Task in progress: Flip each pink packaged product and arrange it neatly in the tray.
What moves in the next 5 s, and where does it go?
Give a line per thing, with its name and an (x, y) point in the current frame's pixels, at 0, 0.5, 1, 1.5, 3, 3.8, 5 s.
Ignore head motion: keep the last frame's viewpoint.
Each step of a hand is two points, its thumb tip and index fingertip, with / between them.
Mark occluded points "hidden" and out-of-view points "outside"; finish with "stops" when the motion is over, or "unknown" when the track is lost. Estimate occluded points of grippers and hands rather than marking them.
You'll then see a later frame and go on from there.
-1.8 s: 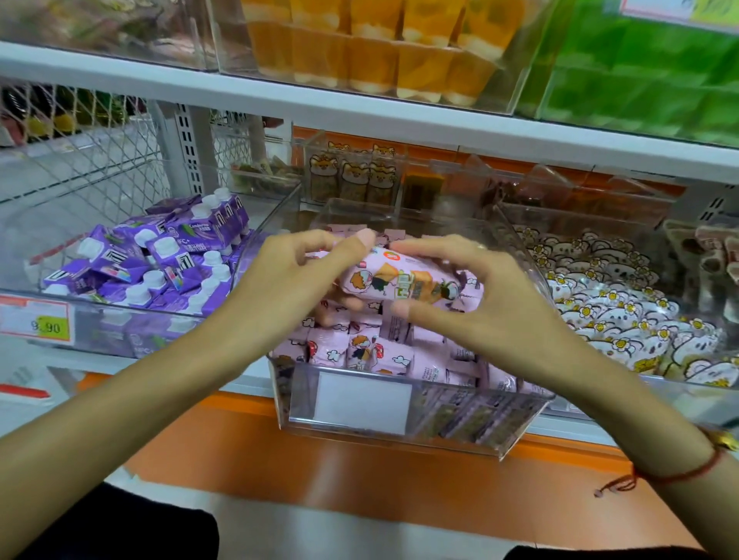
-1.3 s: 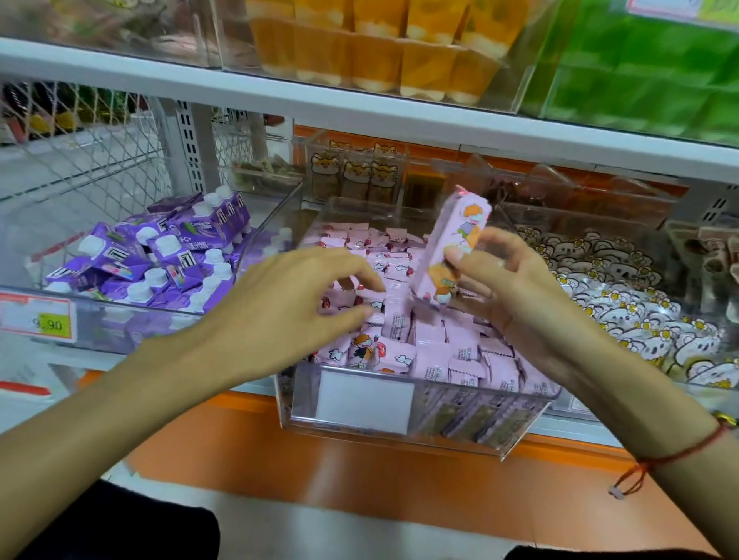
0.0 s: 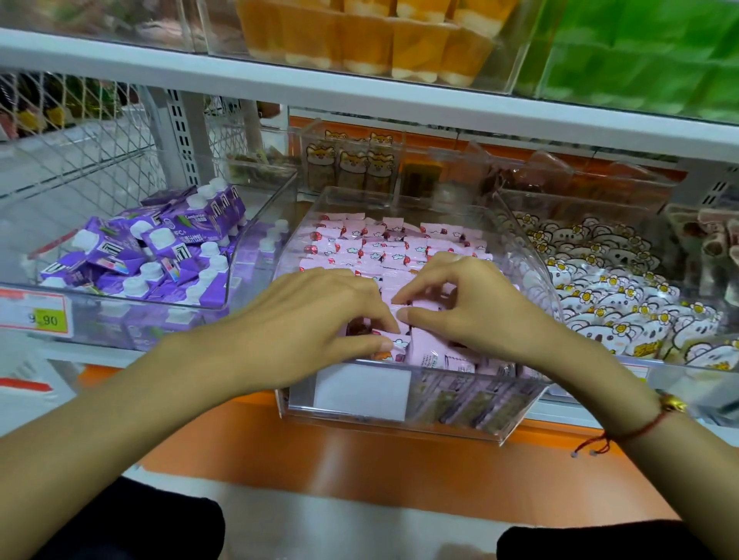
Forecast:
pink wrapped snack bar: (393, 343) (394, 327) hidden hidden hidden hidden hidden
pink wrapped snack bar: hidden hidden (409, 300) (443, 231) (433, 223) (395, 302) (395, 302)
left hand: (400, 341)/(406, 329) (392, 301)/(397, 306) (387, 302)/(401, 291) (392, 283)/(392, 261) (377, 301)/(383, 299) (372, 297)/(385, 286) (384, 294)/(396, 278)
right hand: (396, 310)/(387, 303) (410, 295)/(394, 302) (390, 309)/(399, 299) (485, 195)/(481, 196) (426, 233)/(467, 174) (410, 290)/(390, 272) (467, 178)/(462, 180)

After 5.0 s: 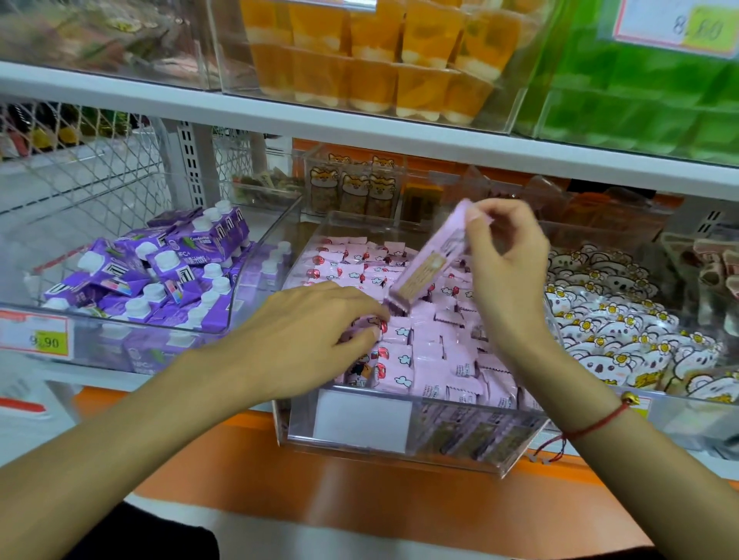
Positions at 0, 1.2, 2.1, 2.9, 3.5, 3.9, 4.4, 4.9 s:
pink wrapped snack bar: (435, 255) (459, 257) (401, 309) hidden hidden hidden hidden hidden
pink wrapped snack bar: hidden hidden hidden (396, 291) (408, 254) (395, 279) (450, 259) (405, 275)
left hand: (386, 322)/(398, 306) (382, 296)/(401, 283) (376, 299)/(399, 288) (380, 303)/(400, 299) (394, 272)/(389, 237) (374, 232)/(375, 272) (373, 279)/(387, 272) (367, 285)/(379, 284)
right hand: (467, 210)/(463, 212) (446, 251)/(461, 239) (424, 293)/(399, 286) (391, 284)/(394, 289) (462, 238)/(445, 240) (382, 293)/(378, 249) (438, 255)/(442, 247) (401, 276)/(400, 246)

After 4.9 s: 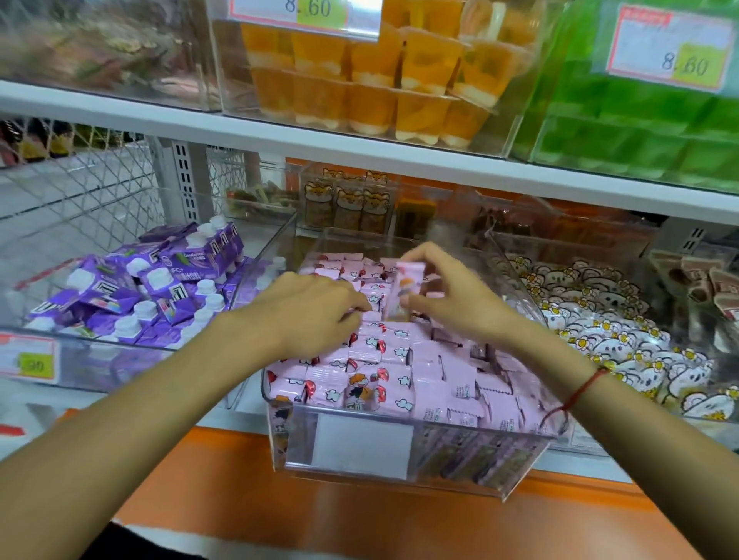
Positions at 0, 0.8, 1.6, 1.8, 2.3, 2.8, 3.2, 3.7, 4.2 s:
pink wrapped snack bar: (431, 403) (431, 403) (431, 403) (431, 403) (432, 400) (448, 366) (440, 323) (435, 308) (454, 357)
left hand: (366, 303)/(376, 302) (379, 313)/(397, 305) (396, 321)/(401, 320) (422, 360)/(429, 345) (405, 397)/(401, 379) (412, 388)/(402, 381) (452, 367)/(462, 304) (410, 282)/(419, 319) (406, 390)/(401, 375)
right hand: (399, 295)/(397, 264) (401, 325)/(383, 308) (423, 329)/(404, 314) (433, 344)/(427, 345) (421, 398)/(423, 389) (471, 308)/(468, 325) (492, 289)/(470, 293) (429, 326)/(431, 293) (445, 349)/(468, 295)

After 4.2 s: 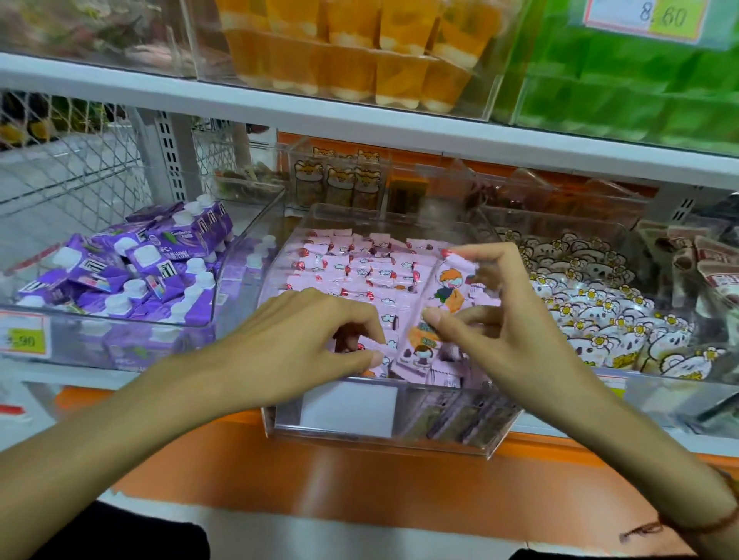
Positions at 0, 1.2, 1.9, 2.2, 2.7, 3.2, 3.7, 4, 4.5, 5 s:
pink wrapped snack bar: (434, 319) (410, 366) stops
pink wrapped snack bar: hidden (414, 343) (416, 271) (391, 286) (440, 286) (404, 341) hidden hidden hidden hidden
pink wrapped snack bar: hidden hidden hidden hidden hidden hidden (414, 318) (412, 326) (454, 254) (396, 277)
left hand: (390, 354)/(386, 341) (410, 349)/(405, 315) (411, 289)/(417, 254) (384, 243)/(396, 272) (388, 325)/(389, 316) (379, 322)/(388, 316) (401, 329)/(413, 325) (395, 333)/(405, 333) (395, 291)/(388, 286) (382, 252)/(394, 287)
right hand: (425, 311)/(448, 258) (403, 329)/(411, 333) (478, 235)/(472, 237) (399, 316)/(393, 254) (430, 280)/(468, 229) (409, 335)/(386, 329) (404, 318)/(402, 306) (402, 315)/(412, 321) (514, 211)/(510, 221) (404, 308)/(399, 236)

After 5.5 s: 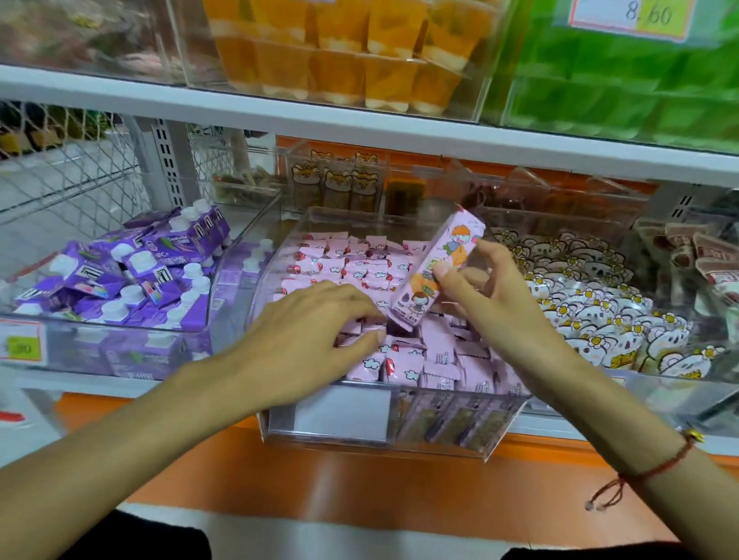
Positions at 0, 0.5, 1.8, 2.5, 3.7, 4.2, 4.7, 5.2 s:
pink wrapped snack bar: (436, 269) (408, 315) hidden hidden hidden hidden hidden hidden
pink wrapped snack bar: hidden hidden (453, 230) (391, 272) (404, 316) hidden hidden hidden
pink wrapped snack bar: hidden hidden hidden hidden hidden (407, 302) (428, 218) (399, 250)
left hand: (387, 329)/(385, 317) (386, 327)/(387, 315) (382, 301)/(395, 288) (372, 249)/(389, 280) (372, 308)/(388, 288) (386, 314)/(401, 297) (386, 306)/(397, 290) (364, 240)/(379, 255)
right hand: (433, 266)/(451, 242) (405, 317)/(412, 297) (497, 185)/(498, 192) (409, 299)/(377, 245) (414, 302)/(394, 298) (393, 295)/(396, 292) (469, 175)/(460, 188) (456, 226)/(448, 215)

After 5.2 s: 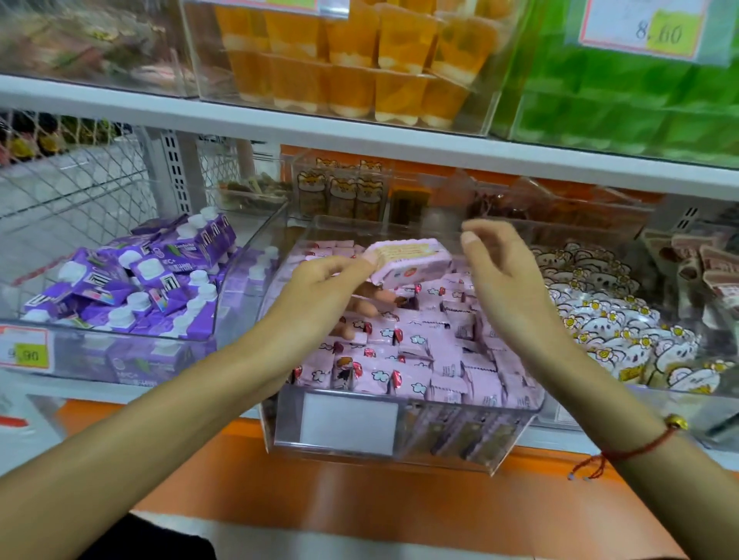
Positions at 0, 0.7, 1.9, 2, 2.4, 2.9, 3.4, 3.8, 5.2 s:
pink wrapped snack bar: (406, 261) (442, 250) hidden hidden hidden hidden hidden hidden hidden
pink wrapped snack bar: (445, 395) (445, 395) (445, 395) (445, 395) (443, 389) (502, 316) (451, 293) (472, 282) (442, 394)
left hand: (372, 251)/(387, 266) (377, 318)/(386, 294) (408, 330)/(417, 312) (420, 367)/(440, 342) (422, 382)/(432, 365) (437, 364)/(434, 332) (427, 309)/(442, 284) (406, 263)/(428, 300) (421, 371)/(413, 358)
right hand: (464, 237)/(456, 227) (456, 246)/(457, 228) (427, 304)/(418, 301) (433, 352)/(442, 355) (433, 382)/(433, 370) (562, 252)/(544, 279) (505, 268)/(497, 254) (448, 305)/(454, 289) (443, 381)/(429, 385)

